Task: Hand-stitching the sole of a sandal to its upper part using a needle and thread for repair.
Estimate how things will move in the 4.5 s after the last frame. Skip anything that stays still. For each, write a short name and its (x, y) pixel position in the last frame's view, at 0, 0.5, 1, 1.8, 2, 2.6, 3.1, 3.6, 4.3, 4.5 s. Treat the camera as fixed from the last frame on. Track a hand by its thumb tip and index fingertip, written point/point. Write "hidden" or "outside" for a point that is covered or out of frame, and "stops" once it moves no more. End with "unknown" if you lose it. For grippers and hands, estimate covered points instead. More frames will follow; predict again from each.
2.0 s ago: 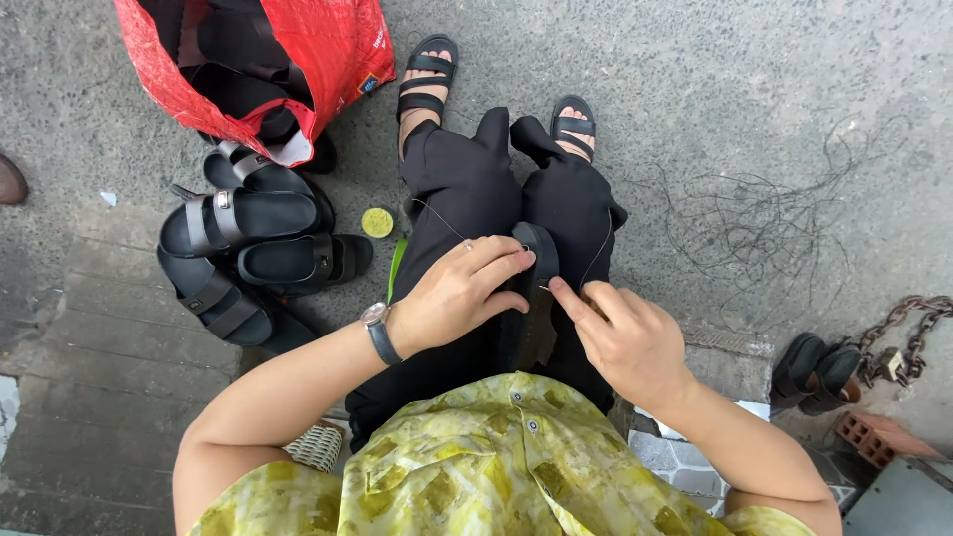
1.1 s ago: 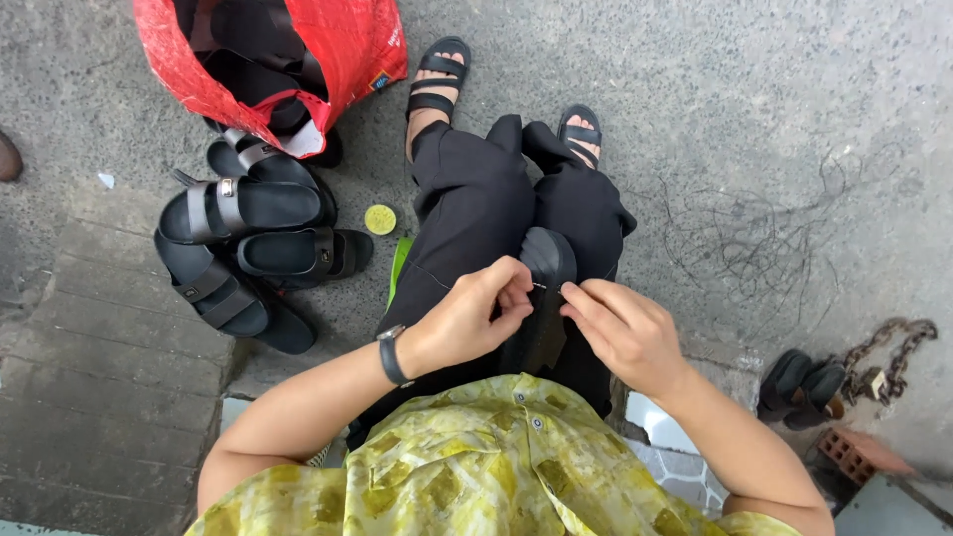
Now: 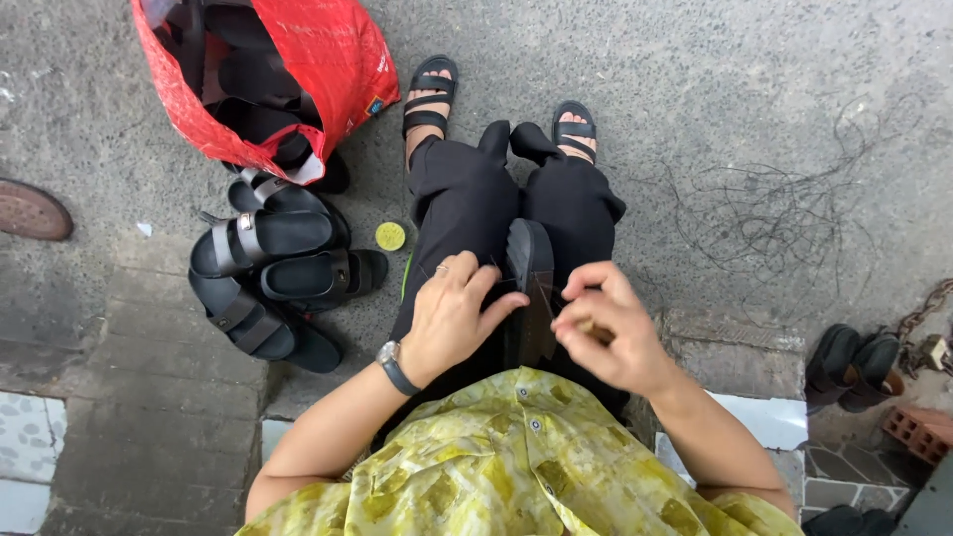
wooden-handled stitching awl: (578, 325) (607, 366) (644, 304) hidden hidden (602, 309) (624, 307) (578, 296) (666, 335) (665, 330)
red thread snips: hidden (637, 326) (631, 327) (626, 328) (693, 311) (572, 278) (580, 279) (538, 280) (646, 325) (622, 321)
black sewing thread: (539, 295) (505, 266) (496, 275) (568, 274) (567, 278) (524, 271) (500, 266) (501, 292) hidden hidden
left hand: (522, 299)/(495, 280) (485, 274)/(515, 272) (489, 295)/(481, 274) (593, 285)/(589, 277) (571, 269)/(571, 267) (552, 276)/(547, 277) (487, 237)/(493, 186) (509, 303)/(505, 305) (496, 260)/(488, 225) (542, 250)/(533, 221)
right hand: (563, 327)/(560, 329) (580, 364)/(564, 348) (614, 304)/(610, 286) (637, 349)/(640, 347) (697, 327)/(699, 305) (569, 281)/(575, 256) (578, 285)/(582, 247) (552, 272)/(549, 276) (644, 335)/(652, 317) (638, 344)/(640, 334)

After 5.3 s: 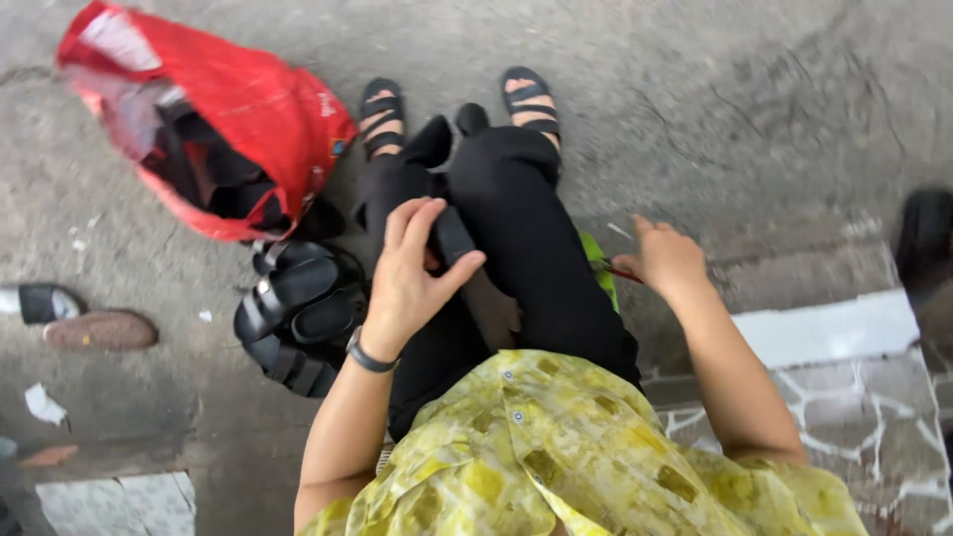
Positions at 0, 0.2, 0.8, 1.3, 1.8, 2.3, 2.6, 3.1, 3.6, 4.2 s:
black sandal with ridged sole and brown strap: (476, 278) (479, 291) (443, 312) (477, 304) (470, 296) (473, 304) (470, 296) (469, 290) (416, 369) (452, 353)
wooden-handled stitching awl: (643, 246) (618, 249) hidden hidden (522, 351) (548, 395) (536, 392) (543, 375) (497, 418) (517, 366)
black sewing thread: hidden hidden hidden hidden (384, 366) (384, 366) (384, 366) (384, 366) (396, 351) hidden
left hand: (479, 257)/(439, 202) (492, 302)/(451, 232) (466, 399)/(470, 383) (467, 403)/(445, 328) (495, 405)/(455, 335) (513, 409)/(469, 343) (512, 402)/(471, 337) (508, 399)/(471, 330) (428, 451)/(371, 360) (459, 448)/(458, 402)
right hand: (618, 265)/(640, 220) (580, 253)/(581, 220) unknown

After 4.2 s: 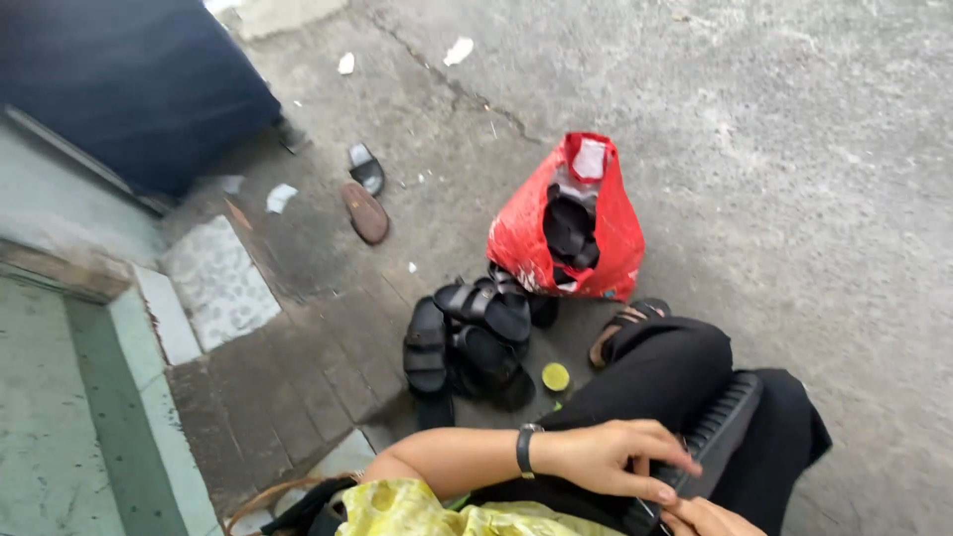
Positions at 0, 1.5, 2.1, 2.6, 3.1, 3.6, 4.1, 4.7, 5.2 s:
wooden-handled stitching awl: (673, 529) hidden hidden hidden outside outside outside outside outside
black sewing thread: hidden hidden (650, 489) (649, 493) (648, 497) (609, 452) (581, 422) (589, 437) (589, 437)
left hand: (666, 497)/(698, 470) (657, 406)/(674, 390) (642, 508)/(654, 487) (644, 530)/(646, 522) (620, 457)/(630, 451) (543, 276)/(550, 278) (494, 335)/(485, 283) outside/(705, 463) outside/(691, 471)
right hand: (672, 508)/(664, 495) (691, 478)/(682, 468) unknown

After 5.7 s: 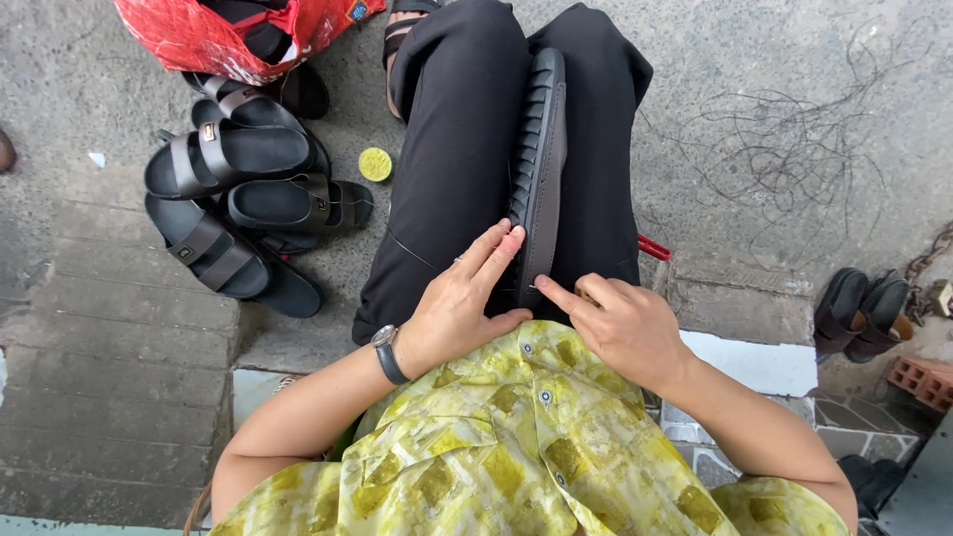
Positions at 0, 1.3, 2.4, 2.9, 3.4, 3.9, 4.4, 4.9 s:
black sandal with ridged sole and brown strap: (538, 176) (538, 173) (586, 196) (535, 207) (533, 186) stops
wooden-handled stitching awl: (584, 298) (605, 312) (627, 350) outside (601, 329) (584, 307) (594, 302) (596, 305)
black sewing thread: (417, 256) (413, 277) (480, 294) (676, 355) (490, 304) (495, 246) (420, 221) (420, 221)
left hand: (530, 319)/(525, 229) (531, 294)/(536, 267) (559, 337)/(556, 279) (539, 333)/(560, 278) (497, 312)/(482, 324) (477, 100)/(490, 177) (534, 318)/(524, 236) (529, 306)/(525, 235)
right hand: (580, 305)/(541, 280) (598, 316)/(557, 289) (600, 356)/(589, 354) outside (575, 332)/(562, 305) (566, 305)/(549, 294) (589, 313)/(549, 287) (598, 317)/(549, 287)

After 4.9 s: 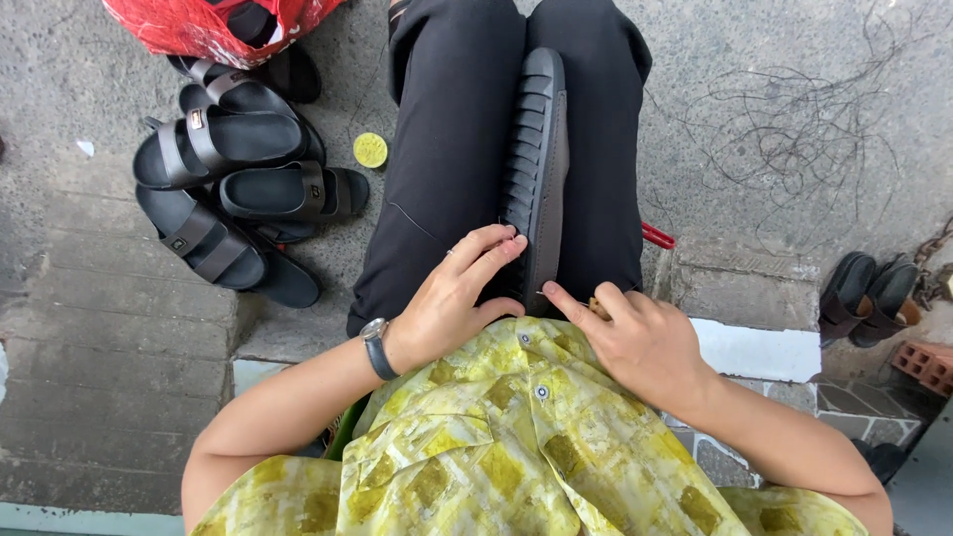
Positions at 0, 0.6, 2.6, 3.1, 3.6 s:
wooden-handled stitching awl: (596, 307) (572, 307) hidden (585, 314) hidden
black sewing thread: (417, 223) (417, 223) (407, 286) (417, 284) (570, 289)
left hand: (527, 309)/(522, 237) (522, 312)/(517, 246) (521, 366)/(518, 362) (532, 341)/(526, 342) (514, 325)/(493, 295)
right hand: (598, 318)/(548, 289) (557, 320)/(544, 291) unknown

